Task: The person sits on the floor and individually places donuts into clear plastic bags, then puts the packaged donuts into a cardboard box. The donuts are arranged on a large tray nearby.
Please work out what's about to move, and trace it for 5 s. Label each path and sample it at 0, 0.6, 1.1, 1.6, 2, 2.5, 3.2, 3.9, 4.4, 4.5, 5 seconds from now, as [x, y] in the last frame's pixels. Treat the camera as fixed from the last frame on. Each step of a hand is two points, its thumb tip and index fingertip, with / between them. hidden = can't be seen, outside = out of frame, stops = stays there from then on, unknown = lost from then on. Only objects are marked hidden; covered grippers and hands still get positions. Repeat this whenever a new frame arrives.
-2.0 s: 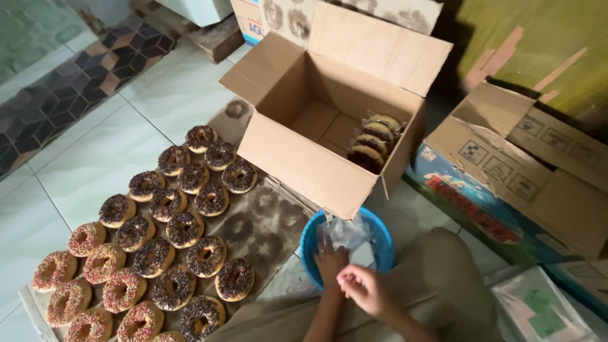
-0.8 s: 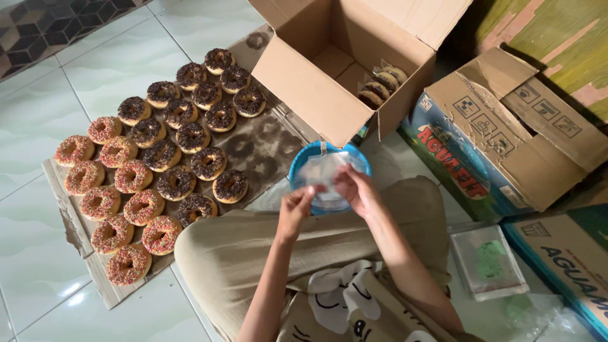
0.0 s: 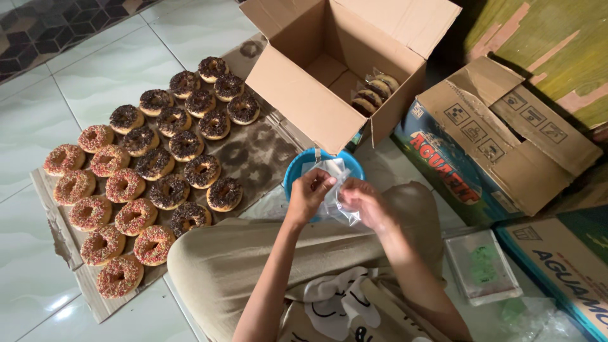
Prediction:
chocolate sprinkle donut: [243, 109] [243, 109] [243, 109] [243, 109] [243, 109] [243, 107] [274, 145] [295, 130] [279, 137] [278, 140] [288, 156]
clear plastic bag: [339, 198] [318, 210] [324, 194] [295, 185] [237, 132] [202, 132] [223, 126] [235, 118] [253, 122] [257, 129] [282, 156]
left hand: [334, 181]/[330, 184] [329, 194]/[337, 188] [359, 201]/[360, 198] [278, 172]/[276, 153] [207, 118]/[216, 120] [161, 129]/[193, 128] [179, 128]/[199, 124] [224, 127]/[210, 105] [242, 128]/[229, 112] [251, 133]/[244, 120] [274, 158]/[286, 146]
right hand: [347, 194]/[342, 193] [305, 213]/[320, 206] [310, 222]/[306, 196] [285, 214]/[283, 172] [250, 169]/[253, 142] [238, 120]/[248, 84] [265, 152]/[291, 118] [282, 144]/[311, 110] [270, 150]/[297, 113] [269, 154]/[296, 114] [284, 175]/[313, 134]

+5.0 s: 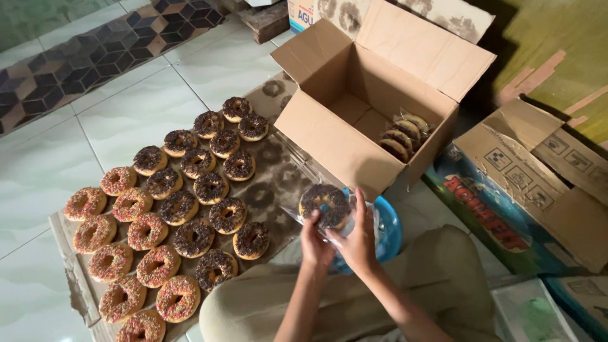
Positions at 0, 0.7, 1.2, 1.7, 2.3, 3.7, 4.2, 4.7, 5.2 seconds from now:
chocolate sprinkle donut: [324, 206] [324, 222] [328, 227] [306, 222] [323, 226] [370, 240] [393, 248] [358, 227] [373, 179]
clear plastic bag: [324, 211] [329, 227] [330, 233] [307, 221] [324, 227] [371, 236] [388, 245] [360, 225] [371, 174]
left hand: [315, 212]/[325, 199] [332, 235]/[329, 221] [291, 229]/[332, 211] [277, 225]/[309, 206] [291, 225]/[319, 211] [339, 226]/[336, 226] [335, 226]/[324, 231] [316, 217]/[331, 206] [302, 216]/[309, 207]
right hand: [326, 231]/[359, 190] [360, 229]/[357, 231] [348, 275]/[345, 265] outside [346, 249]/[347, 242] [401, 230]/[393, 220] [416, 220]/[413, 221] [430, 187]/[432, 175] [371, 193]/[379, 181]

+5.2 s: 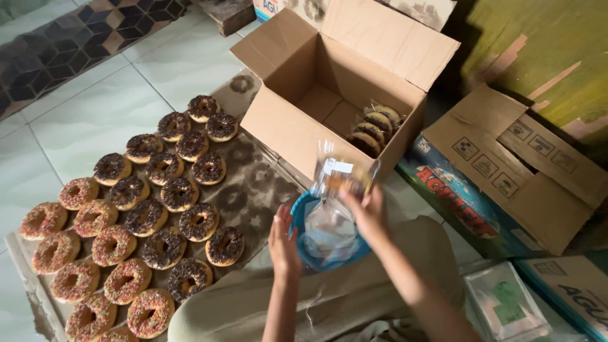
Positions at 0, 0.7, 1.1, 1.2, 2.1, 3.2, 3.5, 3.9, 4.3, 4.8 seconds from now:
chocolate sprinkle donut: [346, 179] [363, 134] [366, 138] [366, 139] [371, 148] stops
clear plastic bag: [344, 174] [363, 134] [366, 138] [366, 139] [371, 148] stops
clear plastic bag: hidden hidden hidden hidden [297, 234] [357, 282] [360, 283] [351, 281] [350, 293] [354, 267]
left hand: [276, 221]/[283, 209] [289, 225]/[286, 226] [305, 237]/[288, 232] [302, 239]/[287, 235] [283, 249]/[289, 250] [344, 262]/[342, 254] [344, 259]/[340, 259] [348, 263]/[338, 268] [346, 261]/[346, 257] [397, 303]/[399, 287]
right hand: [344, 194]/[352, 181] [350, 138]/[360, 134] [347, 139]/[356, 136] [347, 138]/[357, 135] [336, 237]/[328, 255] [375, 256]/[368, 251] [376, 240]/[375, 236] [362, 284]/[366, 270] [349, 299]/[348, 286] [330, 304]/[333, 257]

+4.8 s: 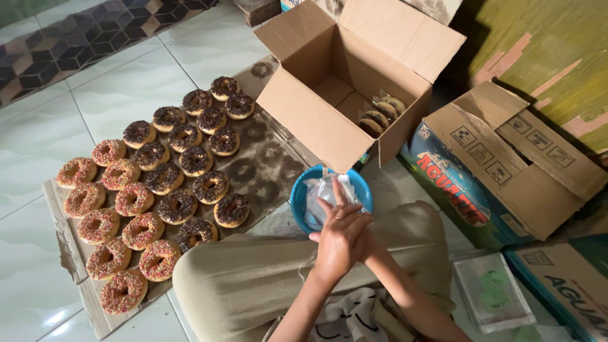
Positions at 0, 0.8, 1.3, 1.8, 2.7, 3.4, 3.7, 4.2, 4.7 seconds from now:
chocolate sprinkle donut: [224, 141] [224, 141] [224, 141] [224, 141] [224, 141] [231, 137] [236, 134] [272, 167] [307, 191]
clear plastic bag: [334, 204] [329, 217] [332, 220] [332, 224] [238, 148] [173, 145] [180, 145] [209, 146] [259, 174]
left hand: [366, 231]/[369, 216] [296, 191]/[302, 176] [313, 203]/[308, 188] [304, 199]/[309, 185] [207, 137]/[213, 130] [147, 146]/[160, 143] [157, 142]/[172, 139] [173, 145]/[195, 145] [244, 179]/[252, 155]
right hand: [312, 240]/[318, 199] [310, 242]/[306, 203] [318, 234]/[309, 199] [305, 247]/[305, 204] [271, 202]/[271, 183] [239, 146]/[239, 145] [243, 138]/[248, 135] [289, 174]/[288, 161] [325, 205]/[324, 178]

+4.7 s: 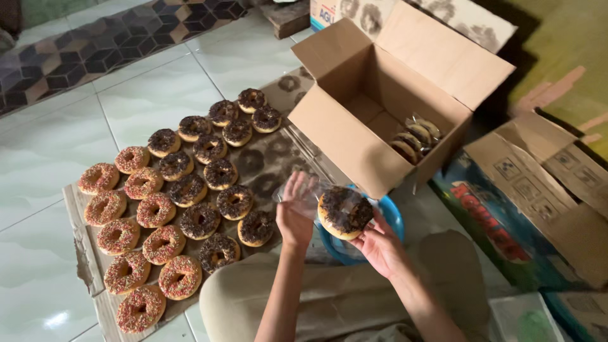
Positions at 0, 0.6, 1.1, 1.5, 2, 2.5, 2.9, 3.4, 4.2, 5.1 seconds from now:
chocolate sprinkle donut: [345, 212] [361, 234] [369, 231] [370, 228] [371, 225] [345, 208] [360, 209] [351, 212] [332, 205] [381, 246]
clear plastic bag: [300, 193] [340, 220] [356, 221] [362, 223] [367, 227] [340, 211] [355, 211] [348, 216] [326, 209] [375, 235]
left hand: [286, 198]/[293, 171] [326, 223]/[314, 197] [343, 226]/[345, 202] [346, 222]/[353, 204] [359, 230]/[367, 216] [349, 224]/[347, 208] [365, 229]/[357, 209] [313, 207]/[349, 195] [291, 200]/[331, 189] [346, 218]/[353, 221]
right hand: [366, 229]/[363, 200] [379, 250]/[381, 220] [376, 246]/[384, 224] [369, 253]/[392, 226] [368, 245]/[397, 226] [386, 235]/[381, 222] [394, 224]/[390, 222] [368, 258]/[365, 251] [358, 288]/[357, 283] [394, 212]/[396, 212]

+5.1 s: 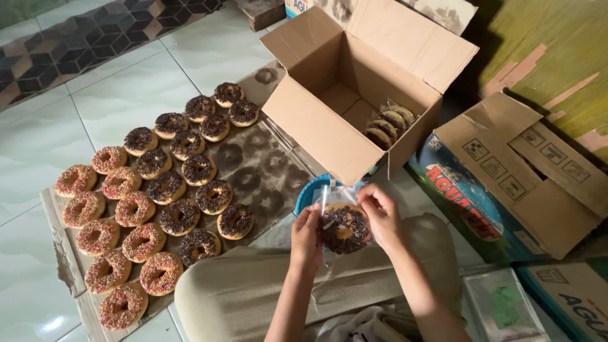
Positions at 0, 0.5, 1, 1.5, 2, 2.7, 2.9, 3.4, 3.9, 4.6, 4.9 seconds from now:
chocolate sprinkle donut: [343, 228] [332, 222] [331, 209] [352, 214] [328, 187] [364, 130] [367, 113] [393, 72] [368, 123] [363, 142] hidden
clear plastic bag: [342, 220] [331, 216] [331, 206] [350, 211] [329, 184] [364, 130] [366, 109] [391, 71] [368, 127] [363, 142] hidden
left hand: [315, 206]/[321, 208] [302, 196]/[305, 198] [303, 195]/[302, 201] [315, 196]/[326, 186] [293, 175]/[299, 166] [338, 212]/[334, 188] [347, 188]/[341, 180] [355, 146]/[349, 142] [368, 131]/[363, 135] [360, 102]/[363, 104] [322, 194]/[321, 196]
right hand: [358, 196]/[360, 196] [360, 210]/[356, 205] [361, 198]/[354, 192] [369, 184]/[367, 183] [332, 198]/[337, 182] [370, 131]/[371, 131] [370, 118]/[373, 115] [387, 75]/[400, 70] [373, 122]/[379, 113] [353, 143]/[352, 141] [360, 139]/[360, 139]

